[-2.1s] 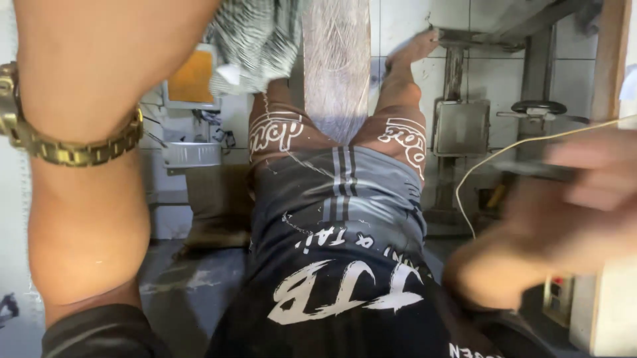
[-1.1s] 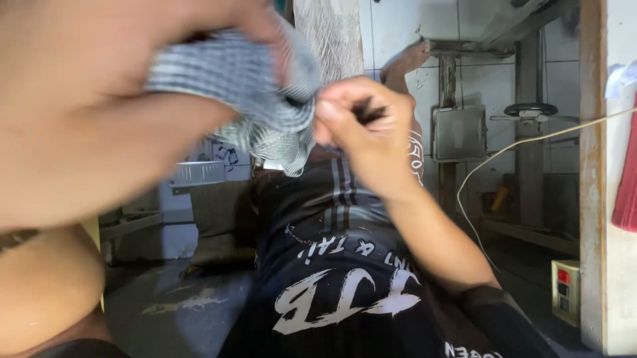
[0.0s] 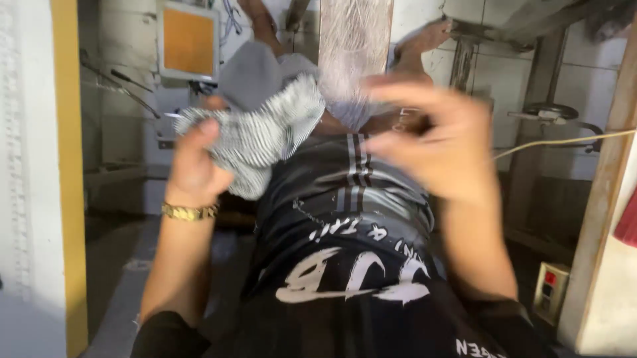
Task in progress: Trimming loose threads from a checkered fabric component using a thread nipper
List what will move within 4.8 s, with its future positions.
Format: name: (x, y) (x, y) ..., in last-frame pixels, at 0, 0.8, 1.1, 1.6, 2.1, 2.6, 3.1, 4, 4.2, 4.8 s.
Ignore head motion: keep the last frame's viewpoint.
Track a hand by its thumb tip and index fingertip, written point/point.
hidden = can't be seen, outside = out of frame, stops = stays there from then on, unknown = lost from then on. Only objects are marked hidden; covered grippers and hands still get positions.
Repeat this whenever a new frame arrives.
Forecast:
black-and-white checkered fabric piece: (261, 114) (312, 105) (293, 99) (294, 106) (299, 114) (298, 108) (289, 107) (288, 108) (296, 102) (296, 109)
black thread nipper: hidden (439, 94) (448, 100) (353, 152) (367, 162) (359, 161) (346, 183) hidden hidden (353, 172)
left hand: (216, 124)/(219, 104) (349, 164)/(363, 125) (321, 135)/(322, 116) (311, 142)/(310, 147) (299, 132)/(303, 127) (326, 159)/(319, 153) (308, 133)/(311, 137) (320, 155)/(322, 145) (304, 125)/(311, 128) (316, 157)/(329, 131)
right hand: (362, 141)/(370, 95) (400, 104)/(390, 107) (414, 73)/(416, 90) (312, 155)/(324, 167) (334, 164)/(341, 174) (330, 160)/(333, 177) (314, 182)/(348, 199) (322, 178)/(324, 199) (304, 192)/(341, 209) (321, 169)/(326, 190)

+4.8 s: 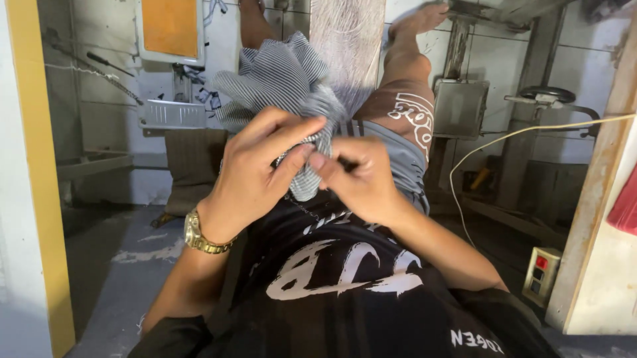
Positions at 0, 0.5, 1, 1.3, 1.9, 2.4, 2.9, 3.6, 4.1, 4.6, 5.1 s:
black-and-white checkered fabric piece: (284, 94) (281, 102) (291, 107) (273, 104) (287, 98) (277, 105) (279, 96) (271, 110) (276, 93) (296, 109) (274, 92)
black thread nipper: (346, 162) hidden hidden hidden (337, 185) hidden hidden hidden hidden hidden (342, 152)
left hand: (306, 147)/(320, 119) (304, 147)/(318, 147) (306, 129)/(318, 119) (311, 164)/(318, 159) (298, 117)/(304, 125) (321, 160)/(325, 151) (304, 116)/(317, 108) (301, 101)/(322, 96) (300, 132)/(309, 122) (286, 91)/(294, 89) (298, 132)/(322, 105)
right hand: (312, 160)/(318, 182) (315, 154)/(333, 194) (308, 173)/(341, 193) (308, 191)/(337, 205) (301, 177)/(337, 200) (339, 176)/(329, 198) (311, 168)/(330, 197) (323, 165)/(329, 189) (314, 143)/(327, 162) (309, 157)/(320, 178) (314, 142)/(328, 169)

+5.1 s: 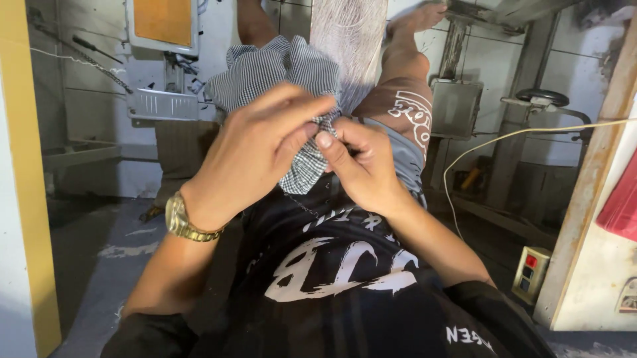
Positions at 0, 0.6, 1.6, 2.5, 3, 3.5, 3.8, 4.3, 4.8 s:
black-and-white checkered fabric piece: (284, 85) (291, 82) (285, 81) (314, 131) (324, 114) (331, 113) (357, 112) (318, 96) (316, 96)
black thread nipper: (350, 149) (350, 172) hidden (355, 145) (439, 134) (437, 132) (437, 132) (436, 131) (431, 168)
left hand: (306, 127)/(333, 101) (320, 111)/(352, 83) (306, 128)/(316, 104) (309, 100)/(315, 100) (293, 105)/(293, 94) (210, 119)/(227, 127) (165, 143)/(152, 109) (348, 146)/(349, 132) (331, 143)/(327, 149)
right hand: (324, 138)/(335, 166) (323, 164)/(351, 179) (306, 134)/(309, 161) (312, 146)/(315, 123) (402, 132)/(426, 91) (466, 99)/(454, 91) (484, 104)/(491, 94) (414, 131)/(420, 86) (441, 164)/(413, 166)

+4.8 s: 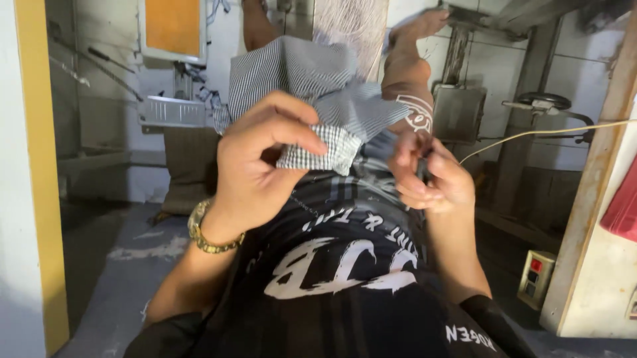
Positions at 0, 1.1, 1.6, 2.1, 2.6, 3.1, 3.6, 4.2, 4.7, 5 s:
black-and-white checkered fabric piece: (309, 97) (301, 96) (292, 94) (286, 90) (289, 110) (308, 119) (302, 107) (296, 110) stops
black thread nipper: (423, 167) (526, 118) (473, 130) (426, 141) (384, 151) (421, 173) (420, 148) (364, 193) stops
left hand: (324, 143)/(319, 148) (252, 121)/(258, 112) (214, 126)/(235, 108) (253, 134)/(260, 114) (328, 188)/(319, 165) (339, 212)/(293, 185) (352, 197)/(342, 173) (334, 192)/(324, 133) (333, 190)/(335, 144) (332, 191)/(332, 140)
right hand: (432, 164)/(405, 166) (498, 134)/(504, 124) unknown

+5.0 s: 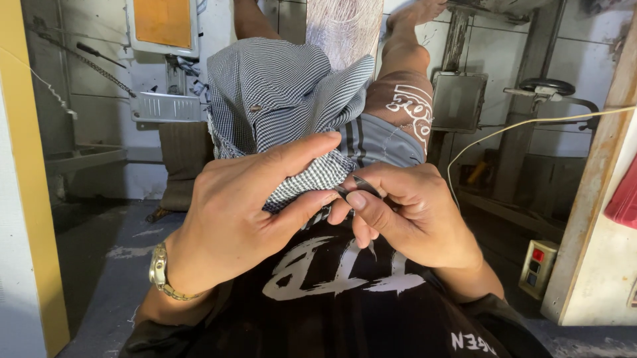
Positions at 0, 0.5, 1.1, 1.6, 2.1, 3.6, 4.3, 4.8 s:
black-and-white checkered fabric piece: (287, 111) (286, 113) (286, 112) (281, 113) (282, 107) (282, 110) (287, 98) (294, 110)
black thread nipper: (359, 190) (379, 198) (372, 202) (371, 202) (370, 200) (375, 187) (394, 160) (368, 191)
left hand: (330, 191)/(327, 138) (348, 211)/(345, 159) (343, 200)/(328, 175) (334, 197)/(335, 176) (335, 199)/(338, 175) (317, 175)/(340, 147) (321, 165)/(321, 135) (314, 192)/(291, 197)
right hand: (353, 198)/(343, 199) (360, 209)/(365, 219) (357, 211)/(358, 214) (354, 210)/(352, 204) (352, 209)/(349, 224) (349, 189)/(344, 189) (343, 167)/(358, 157) (349, 204)/(347, 200)

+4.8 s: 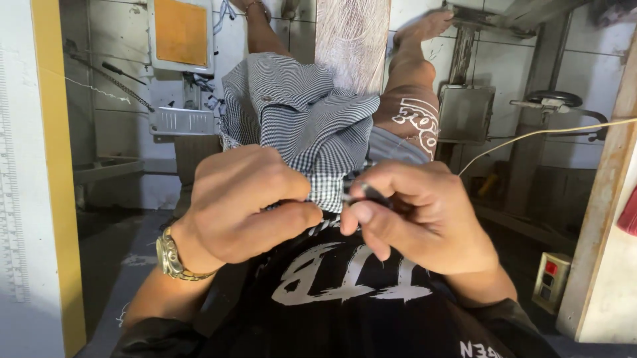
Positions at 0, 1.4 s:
black thread nipper: (373, 197) (401, 180)
left hand: (322, 197)/(301, 202) (327, 197)/(307, 218)
right hand: (355, 209)/(353, 205) (350, 193)/(364, 198)

